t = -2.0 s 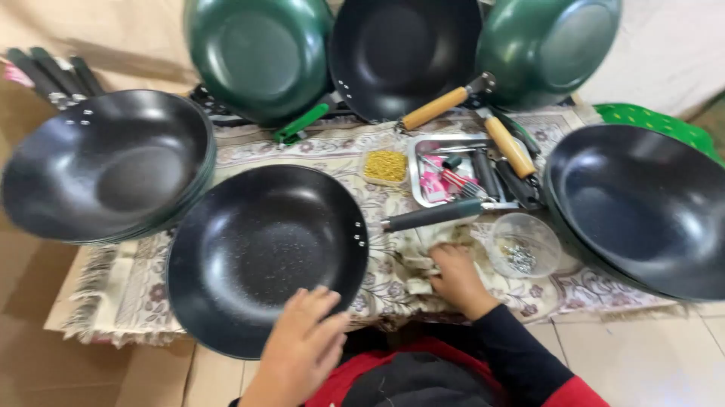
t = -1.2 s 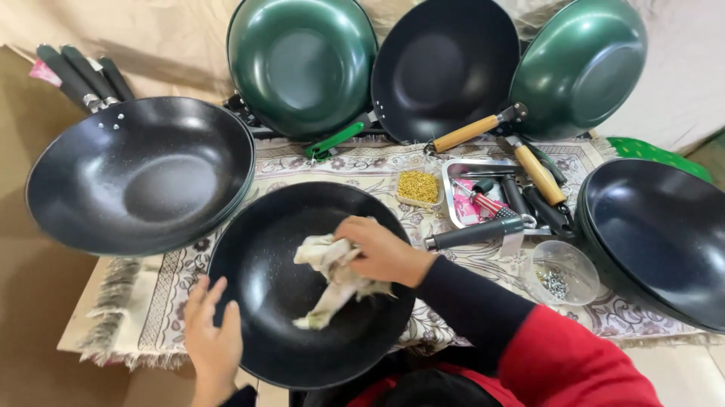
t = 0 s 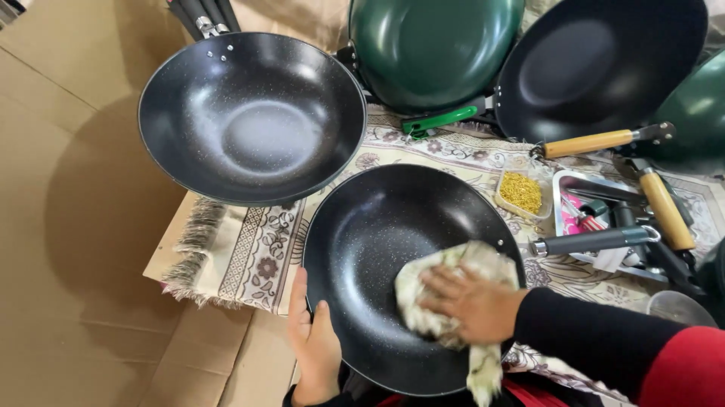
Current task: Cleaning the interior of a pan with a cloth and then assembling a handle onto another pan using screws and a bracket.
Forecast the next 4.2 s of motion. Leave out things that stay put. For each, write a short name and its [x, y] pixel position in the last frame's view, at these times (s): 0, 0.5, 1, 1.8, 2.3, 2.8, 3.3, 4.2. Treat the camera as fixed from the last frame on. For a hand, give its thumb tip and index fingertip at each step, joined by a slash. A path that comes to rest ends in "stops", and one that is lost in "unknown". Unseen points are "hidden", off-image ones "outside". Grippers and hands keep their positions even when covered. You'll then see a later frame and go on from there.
stained off-white cloth: [455, 296] [397, 199] [389, 325] [398, 196] [385, 326] [483, 219] [363, 222] [484, 237]
right hand: [444, 334]/[416, 299] [365, 225]/[362, 186] [380, 360]/[351, 325] [371, 227]/[361, 187] [374, 357]/[349, 314] [459, 252]/[442, 219] [338, 260]/[327, 214] [462, 270]/[440, 232]

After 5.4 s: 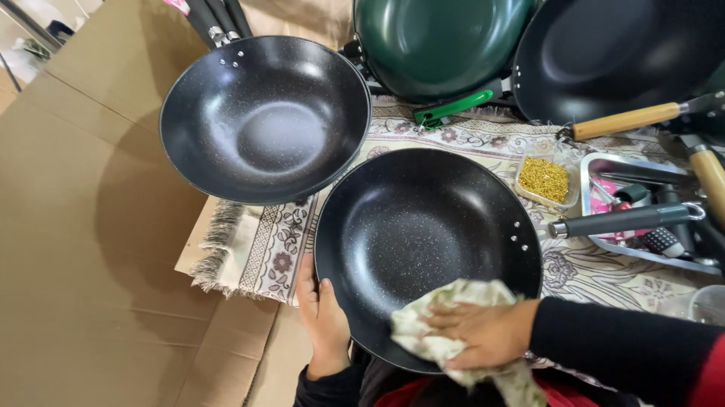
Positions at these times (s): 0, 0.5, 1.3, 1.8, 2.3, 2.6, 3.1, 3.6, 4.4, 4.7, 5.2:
stained off-white cloth: [462, 329] [447, 191] [433, 325] [456, 191] [356, 262] [423, 327] [457, 225] [390, 293] [419, 186] [356, 237] [438, 330]
right hand: [448, 367]/[423, 330] [424, 228]/[409, 186] [421, 364]/[396, 319] [438, 221]/[419, 188] [341, 295]/[324, 247] [412, 365]/[383, 324] [433, 257]/[418, 217] [374, 326]/[350, 287] [399, 217]/[381, 178] [335, 268]/[321, 221] [423, 366]/[392, 325]

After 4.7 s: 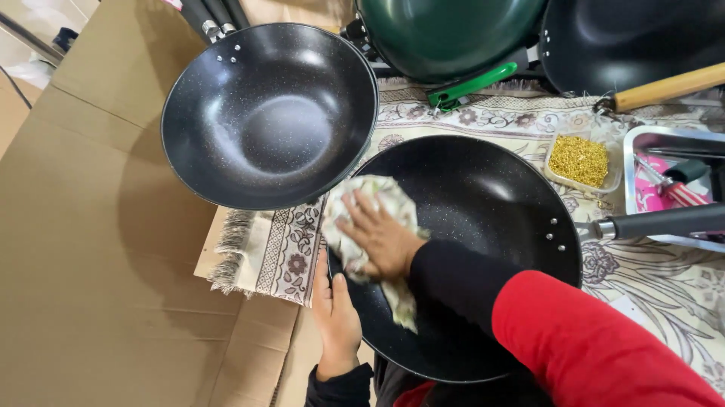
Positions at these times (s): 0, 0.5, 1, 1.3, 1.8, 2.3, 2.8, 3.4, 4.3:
black speckled wok with green exterior and dark handle: [453, 258] [451, 255] [450, 257] [451, 257] [450, 253] [448, 258] [444, 253] [439, 250] [431, 245]
stained off-white cloth: [372, 233] [462, 332] [493, 183] [408, 196] [421, 329] [489, 220] [418, 296] [530, 350] [644, 224]
left hand: [335, 276]/[322, 253] [338, 283]/[322, 256] [338, 283]/[322, 256] [335, 283]/[321, 255] [335, 284]/[322, 257] [334, 283]/[319, 257] [331, 281]/[317, 255] [336, 265]/[323, 239] [426, 301]/[413, 248]
right hand: [351, 267]/[334, 218] [446, 371]/[413, 326] [468, 218]/[450, 182] [390, 233]/[369, 192] [415, 369]/[389, 316] [464, 249]/[444, 211] [402, 340]/[370, 290] [541, 361]/[512, 345] [633, 236]/[624, 228]

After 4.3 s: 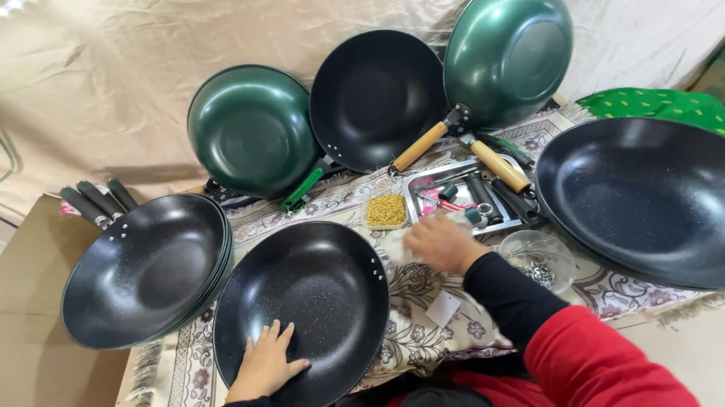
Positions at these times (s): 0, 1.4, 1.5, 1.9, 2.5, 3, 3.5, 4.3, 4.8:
black speckled wok with green exterior and dark handle: [301, 314] [303, 314] [302, 314] [302, 313] [303, 315] [304, 316] [308, 317] [310, 322] [354, 350]
stained off-white cloth: [417, 239] [428, 235] [413, 240] [447, 221] [419, 236] [454, 215] [429, 227] [401, 332] [409, 262]
left hand: [309, 362]/[291, 323] [310, 360]/[292, 322] [309, 359]/[291, 322] [309, 359]/[291, 324] [309, 358]/[292, 324] [310, 359]/[292, 325] [308, 362]/[294, 329] [282, 371]/[260, 353] [263, 400]/[236, 380]
right hand: [413, 249]/[410, 246] [415, 243]/[412, 244] [402, 245]/[398, 250] [445, 220]/[446, 222] [400, 240]/[399, 243] [446, 218]/[443, 217] [429, 238]/[416, 230] [384, 329]/[405, 289] [421, 274]/[406, 250]

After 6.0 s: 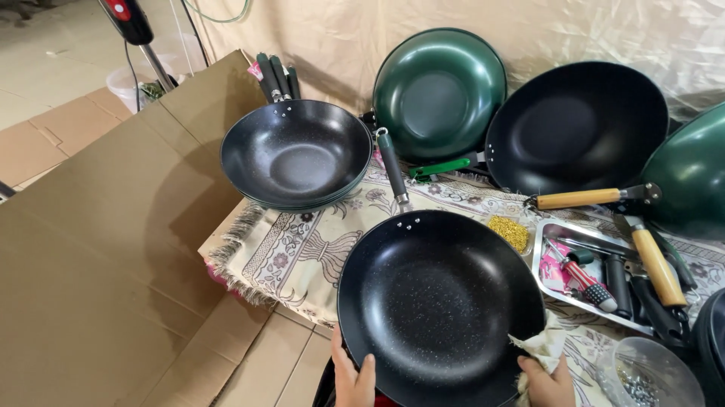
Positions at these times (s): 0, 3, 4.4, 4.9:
black speckled wok with green exterior and dark handle: [441, 313] [413, 304] [425, 278] [417, 284]
stained off-white cloth: [542, 353] [453, 356] [402, 219] [499, 286]
left hand: [369, 352]/[335, 326] [332, 248]/[327, 233] [365, 202]/[360, 195] [359, 206]/[356, 196]
right hand: [521, 359]/[535, 340] [436, 401]/[427, 387] [378, 251]/[377, 225] [498, 280]/[510, 262]

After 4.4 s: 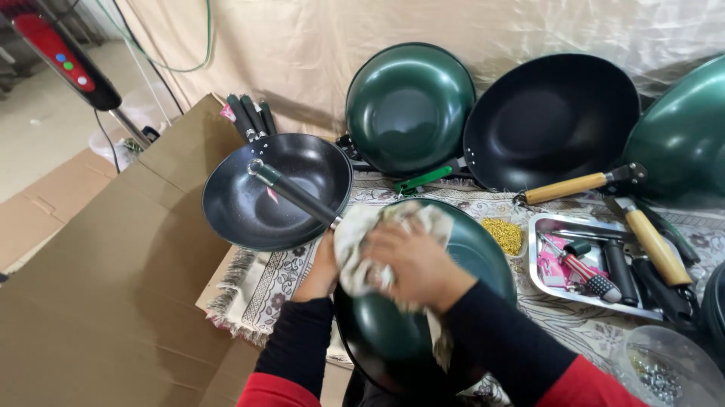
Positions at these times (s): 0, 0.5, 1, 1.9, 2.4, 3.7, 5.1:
stained off-white cloth: [387, 246] [499, 293] [387, 319] [492, 326] [374, 297] [407, 349] [486, 351]
left hand: [352, 229]/[347, 221] [347, 234]/[343, 224] [346, 233]/[348, 231] [344, 244]/[340, 232] [341, 242]/[343, 239] [346, 240]/[344, 235] [349, 243]/[347, 238]
right hand: [369, 284]/[363, 256] [498, 288]/[506, 266] [380, 369]/[363, 342] [470, 370]/[483, 325] [375, 345]/[352, 316] [406, 396]/[382, 378] [467, 397]/[479, 354]

